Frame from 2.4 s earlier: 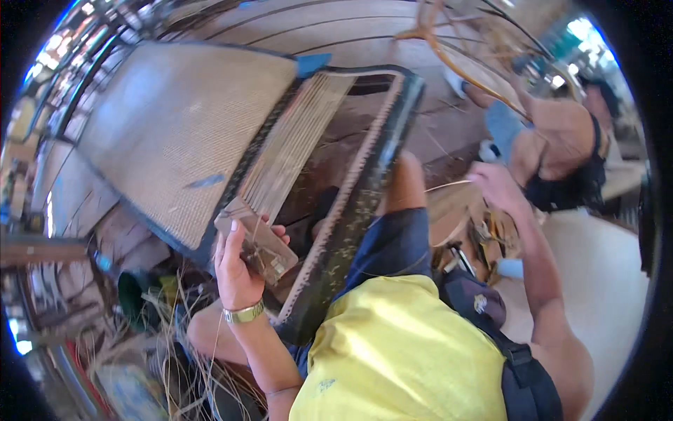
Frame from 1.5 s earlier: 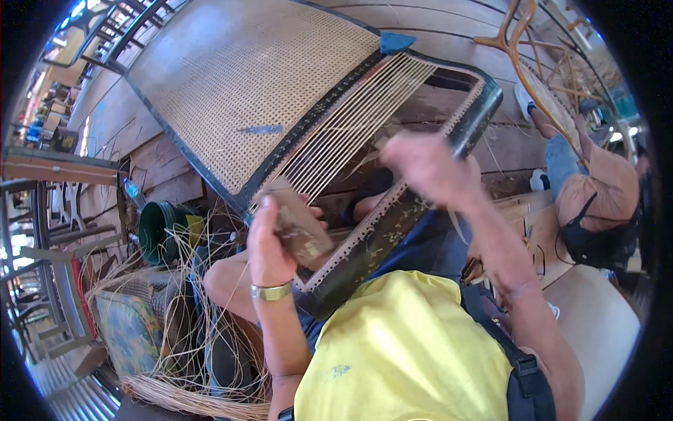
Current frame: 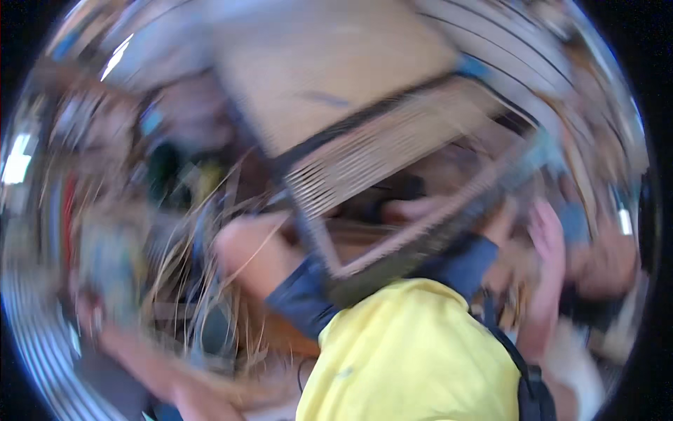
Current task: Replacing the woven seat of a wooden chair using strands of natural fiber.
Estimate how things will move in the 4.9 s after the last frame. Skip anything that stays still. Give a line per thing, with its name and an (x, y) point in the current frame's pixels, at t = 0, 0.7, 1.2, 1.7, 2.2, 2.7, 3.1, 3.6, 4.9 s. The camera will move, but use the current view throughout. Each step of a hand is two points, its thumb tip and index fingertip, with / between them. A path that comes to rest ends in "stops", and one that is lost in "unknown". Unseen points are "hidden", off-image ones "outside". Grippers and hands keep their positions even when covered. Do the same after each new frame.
wooden block cane-shaving tool with blades: (82, 303) (472, 238) (546, 281) (509, 331) (502, 331) stops
long pale rattan strand: hidden (520, 201) (524, 228) (468, 194) (482, 188) (446, 203) (417, 192) (500, 215) (490, 218)
left hand: (123, 208)/(125, 204) (492, 218)/(478, 215) (509, 221)/(507, 212) (433, 166)/(429, 168) (450, 191)/(450, 189) (303, 161)/(294, 161) (132, 104)/(129, 97) (445, 204)/(447, 195) (446, 231)/(441, 233)
right hand: (542, 206)/(536, 201) (508, 236)/(518, 222) (515, 283)/(520, 270) (499, 325)/(506, 317) (537, 273)/(542, 264) (510, 232)/(508, 233) (512, 242)/(510, 241) (534, 233)/(531, 228) (467, 225)/(460, 224)

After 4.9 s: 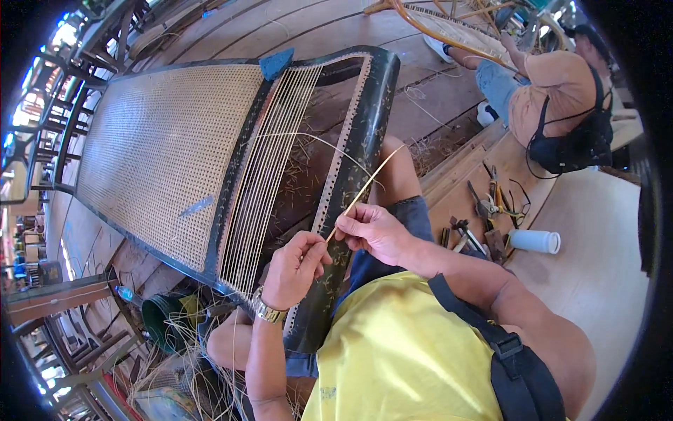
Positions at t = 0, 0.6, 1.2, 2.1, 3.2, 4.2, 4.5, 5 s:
long pale rattan strand: (361, 192) (363, 199) (321, 232) (351, 210) (372, 199) (345, 245) (351, 236) (357, 232)
left hand: (322, 247)/(324, 249) (333, 221)/(333, 215) (286, 196)/(299, 191) (309, 248)/(311, 251) (331, 253)/(326, 241) (328, 259)/(328, 258) (270, 287)/(272, 290) (273, 288)/(275, 293)
right hand: (342, 221)/(338, 223) (333, 248)/(335, 250) (349, 242)/(352, 245) (485, 167)/(490, 163) (414, 160)/(406, 162) (369, 232)/(363, 223) (433, 185)/(435, 184) (443, 173)/(445, 171)

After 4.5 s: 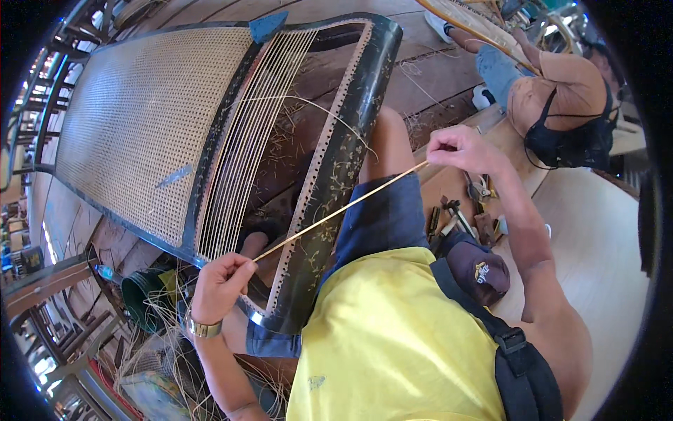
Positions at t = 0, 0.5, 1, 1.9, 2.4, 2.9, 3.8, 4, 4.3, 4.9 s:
long pale rattan strand: (341, 210) (348, 207) (253, 175) (236, 196) (254, 191) (210, 185) (234, 205) (254, 224) (221, 231) (222, 225)
left hand: (251, 265)/(254, 268) (255, 267)/(257, 271) (219, 159)/(229, 148) (155, 258)/(158, 250) (158, 231)/(152, 226) (41, 294)/(38, 289) (285, 217)/(292, 205) (228, 227)/(235, 219) (141, 256)/(142, 251) (123, 282)/(122, 282)
right hand: (431, 162)/(432, 161) (443, 150)/(445, 148) (347, 43)/(350, 27) (401, 51)/(403, 39) (370, 150)/(371, 151) (452, 117)/(456, 117) (308, 209)/(310, 214) (316, 220)/(318, 225) (364, 196)/(368, 199) (439, 128)/(443, 131)

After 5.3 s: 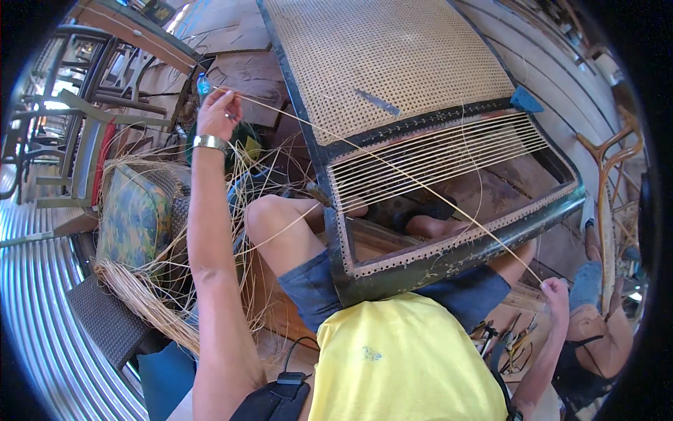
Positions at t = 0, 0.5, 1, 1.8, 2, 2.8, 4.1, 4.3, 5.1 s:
wooden block cane-shaving tool with blades: (489, 370) (489, 370) (489, 370) (489, 370) (489, 369) (554, 247) (424, 206) (439, 219) (439, 217)
long pale rattan strand: (391, 166) (462, 197) (467, 226) (454, 247) (454, 249) (466, 247) (428, 219) (443, 189) (428, 178)
left hand: (230, 92)/(225, 89) (266, 90)/(265, 84) (478, 251)/(478, 250) (439, 200)/(441, 192) (441, 201)/(443, 197) (464, 237)/(468, 233) (419, 222)/(405, 204) (435, 239)/(420, 204) (446, 232)/(436, 204)
right hand: (543, 284)/(544, 288) (508, 264)/(503, 266) (483, 267)/(479, 263) (489, 370)/(487, 377) (477, 369)/(481, 371) (545, 246)/(543, 241) (488, 279)/(484, 280) (479, 246)/(468, 240) (460, 212)/(463, 212)

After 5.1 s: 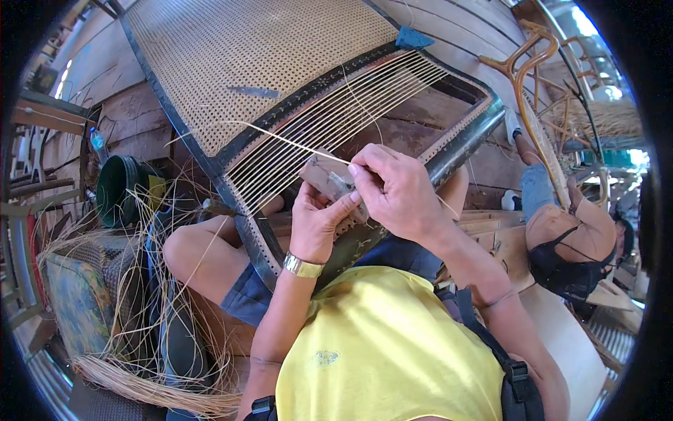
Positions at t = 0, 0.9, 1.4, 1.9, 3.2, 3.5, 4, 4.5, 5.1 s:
wooden block cane-shaving tool with blades: (334, 185) (334, 190) (334, 192) (332, 192) (324, 182) (319, 184) (319, 191) (324, 190) (318, 189)
long pale rattan strand: (310, 149) (313, 172) (314, 172) (310, 179) (300, 163) (298, 170) (290, 180) stops
left hand: (356, 196)/(335, 172) (344, 203)/(329, 177) (323, 193)/(325, 176) (323, 194)/(325, 176) (321, 187)/(320, 171) (316, 186)/(315, 169) (298, 179)/(305, 174) stops
right hand: (359, 170)/(363, 169) (374, 203)/(376, 198) (373, 207)/(375, 205) (373, 204)/(375, 204) (343, 180)/(343, 177) (340, 182)/(346, 181) (340, 192)/(350, 188) (352, 203)/(352, 198) (349, 208)/(350, 199)

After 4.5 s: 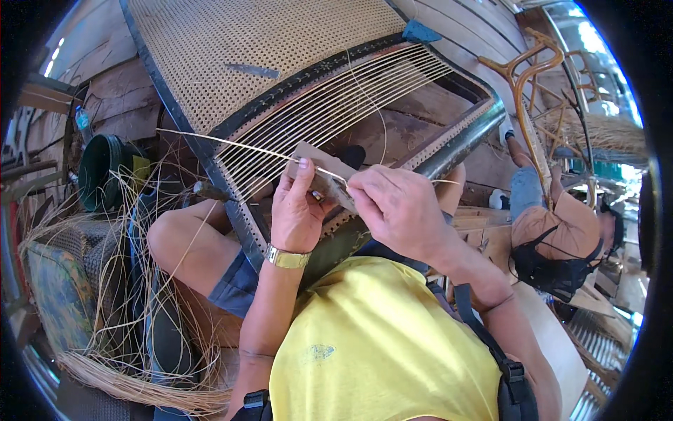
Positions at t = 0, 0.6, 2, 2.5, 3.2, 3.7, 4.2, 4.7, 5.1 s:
wooden block cane-shaving tool with blades: (326, 177) (320, 176) (305, 176) (298, 178) (315, 178) (324, 180) (326, 176) (318, 183) (307, 172)
long pale rattan strand: (300, 162) (294, 162) (281, 162) (286, 173) (318, 180) (325, 182) (356, 190) (346, 202) (343, 189)
left hand: (304, 160)/(311, 158) (300, 160)/(307, 159) (288, 164)/(290, 159) (290, 166)/(292, 161) (302, 161)/(307, 155) (307, 158)/(319, 156) (314, 154)/(313, 150) (302, 162)/(305, 159) (283, 151)/(295, 148)
right hand: (360, 193)/(361, 188) (357, 198)/(360, 189) (354, 214)/(347, 203) (342, 209)/(345, 210) (358, 203)/(363, 205) (375, 213)/(379, 213) (444, 230)/(443, 214) (360, 209)/(362, 180) (362, 194)/(363, 193)

